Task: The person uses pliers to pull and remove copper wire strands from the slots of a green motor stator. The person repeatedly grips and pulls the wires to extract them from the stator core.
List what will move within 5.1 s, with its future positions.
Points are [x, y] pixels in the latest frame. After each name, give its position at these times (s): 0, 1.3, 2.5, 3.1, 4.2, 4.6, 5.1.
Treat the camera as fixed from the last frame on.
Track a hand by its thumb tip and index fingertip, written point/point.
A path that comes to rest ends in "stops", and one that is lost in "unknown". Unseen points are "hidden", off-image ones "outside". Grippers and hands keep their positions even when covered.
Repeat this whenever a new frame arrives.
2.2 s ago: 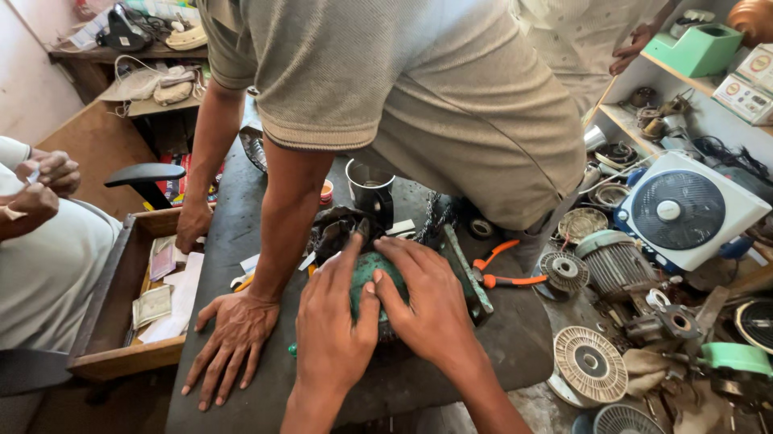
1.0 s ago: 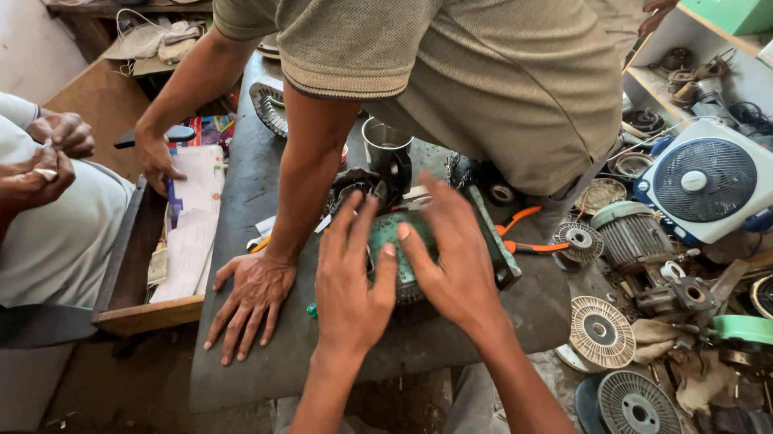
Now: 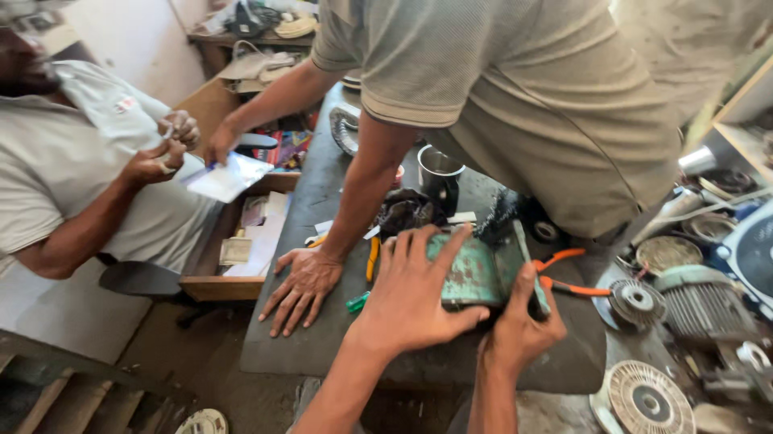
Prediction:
green motor stator with mounting base: [471, 275] [492, 265] [462, 248] [483, 263] [476, 265] stops
orange-handled pliers: [556, 274] hidden [548, 264] [503, 342] stops
yellow-handled snips: [348, 237] [348, 237] [348, 237] [348, 237] [372, 216] [355, 226] [310, 311]
left hand: [484, 315]/[464, 225] [446, 235]/[441, 209] [415, 237]/[421, 223] [437, 246]/[446, 227] [350, 225]/[339, 218] [326, 239]/[314, 240] [259, 352]/[249, 341]
right hand: [527, 269]/[520, 270] [563, 240]/[557, 238] [543, 273]/[555, 251] [488, 360]/[509, 318] [496, 357]/[529, 316] [513, 389]/[529, 355] outside/[413, 412]

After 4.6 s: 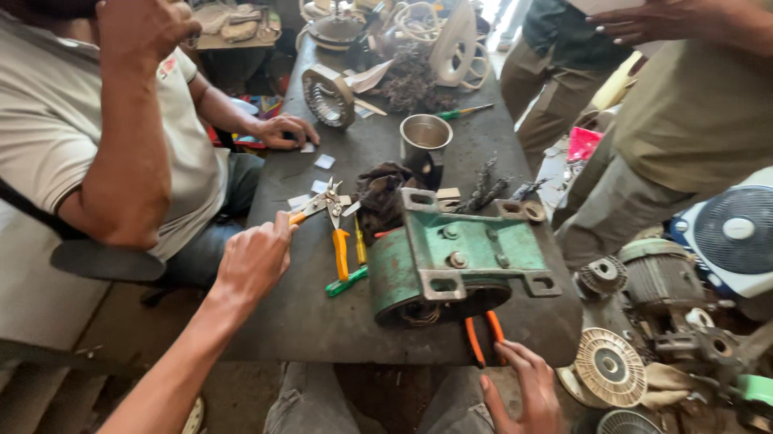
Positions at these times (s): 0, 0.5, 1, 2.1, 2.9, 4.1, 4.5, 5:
yellow-handled snips: [326, 213] [276, 311] [401, 412] [491, 403] [426, 411] [419, 403] [422, 412] [425, 420]
left hand: [295, 227]/[281, 228] [220, 357]/[208, 344] outside/[354, 413] [434, 343]/[412, 308] [420, 338]/[414, 319] [412, 341]/[412, 321] [410, 343]/[412, 321] [409, 352]/[403, 338]
right hand: [486, 379]/[502, 346] [393, 429]/[387, 405] outside/[365, 399] [500, 432]/outside outside/[410, 423] [409, 409]/[421, 410] [414, 412]/[425, 420] [418, 429]/outside

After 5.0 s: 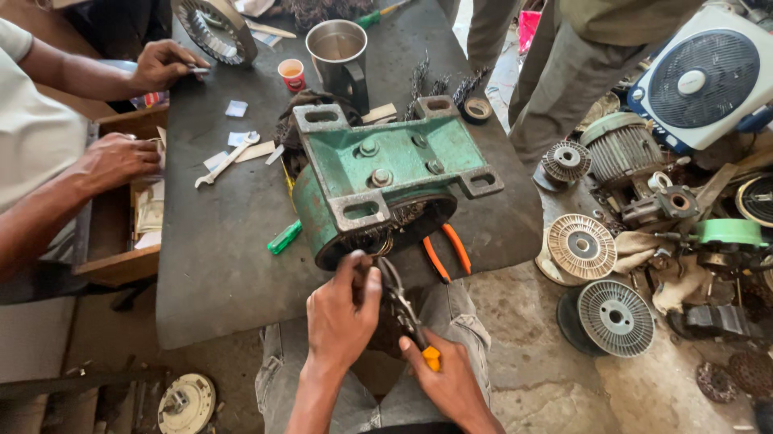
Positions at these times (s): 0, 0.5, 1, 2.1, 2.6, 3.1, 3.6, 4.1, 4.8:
yellow-handled snips: [414, 333] [412, 322] [423, 328] [447, 324] [444, 338] [433, 340] [420, 328] stops
left hand: [374, 273]/[366, 262] [370, 286]/[360, 252] [369, 269]/[367, 255] [384, 269]/[380, 252] [386, 263]/[382, 255] [369, 271]/[365, 257] [372, 269]/[368, 261] [371, 263]/[367, 257] [369, 263]/[366, 255]
right hand: [404, 342]/[416, 350] [413, 331]/[401, 344] [419, 340]/[423, 354] [443, 338]/[453, 328] [445, 352]/[450, 349] [430, 354]/[434, 352] [415, 340]/[427, 365] [408, 339]/[424, 346] [409, 338]/[430, 345]

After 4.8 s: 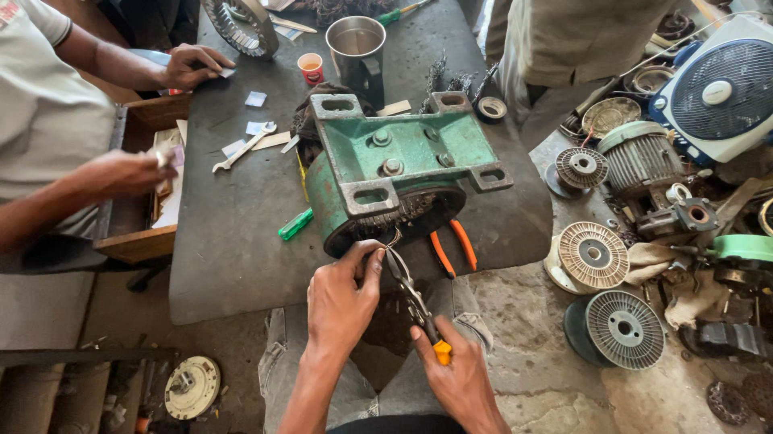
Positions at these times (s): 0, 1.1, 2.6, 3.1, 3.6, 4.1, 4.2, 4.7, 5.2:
yellow-handled snips: [423, 318] [430, 321] [440, 327] [435, 311] [462, 331] [423, 331] [423, 334] [491, 357] [539, 121]
left hand: [379, 254]/[376, 247] [383, 259]/[381, 248] [386, 266]/[381, 253] [375, 278]/[368, 258] [379, 289]/[363, 267] [375, 247]/[328, 196] [377, 229]/[311, 176] [357, 235]/[302, 205] [366, 226]/[301, 189]
right hand: [415, 331]/[435, 340] [422, 331]/[440, 338] [434, 341]/[449, 343] [428, 324]/[444, 329] [455, 345]/[456, 346] [423, 358]/[428, 325] [424, 360]/[434, 327] [476, 395]/[484, 314] [514, 135]/[513, 105]

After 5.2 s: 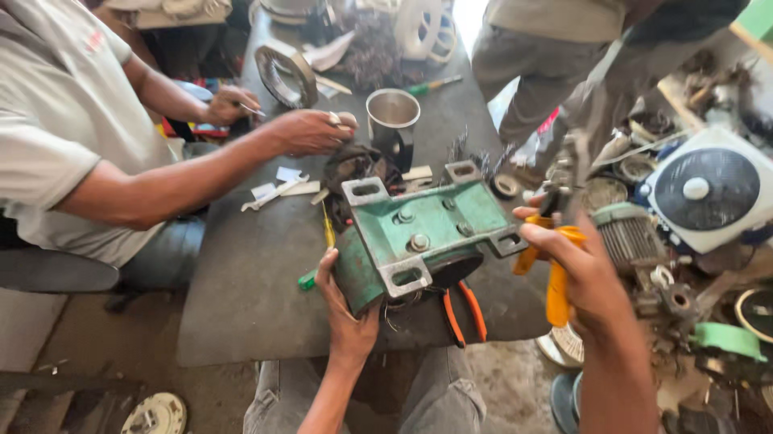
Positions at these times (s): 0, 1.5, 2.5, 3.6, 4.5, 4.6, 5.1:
green motor stator with mounting base: [417, 241] [409, 235] [431, 238] [433, 250] stops
yellow-handled snips: [556, 221] [496, 377] [443, 392] [421, 395] [422, 384] stops
left hand: [384, 285]/[331, 245] [395, 297]/[359, 250] [374, 278]/[380, 229] [394, 326]/[385, 304] [394, 311]/[389, 295] [395, 314]/[389, 296] [401, 344]/[395, 325]
right hand: [534, 229]/[533, 201] [472, 404]/[475, 357] [422, 418]/[432, 392] [410, 412]/[407, 414] [407, 402]/[410, 406] [403, 400]/[408, 405] [401, 402]/[403, 382]

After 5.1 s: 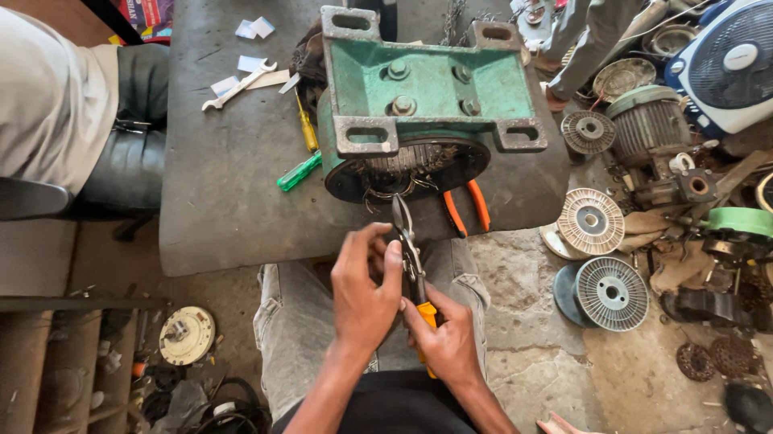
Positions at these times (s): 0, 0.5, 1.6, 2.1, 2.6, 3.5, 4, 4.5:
yellow-handled snips: [417, 286] [419, 293] [425, 304] [440, 286] [435, 271] [455, 278] [430, 275] [452, 330]
left hand: [394, 245]/[386, 225] [400, 240]/[391, 202] [392, 248]/[389, 218] [389, 252]/[388, 228] [391, 258]/[395, 236] [392, 263]/[394, 242] [388, 267]/[388, 240] [403, 213]/[393, 213]
right hand: [400, 303]/[401, 284] [404, 311]/[405, 296] [414, 323]/[418, 334] [444, 288]/[432, 321] [417, 282]/[428, 304] [466, 257]/[469, 330] [417, 283]/[422, 306] [445, 341]/[441, 356]

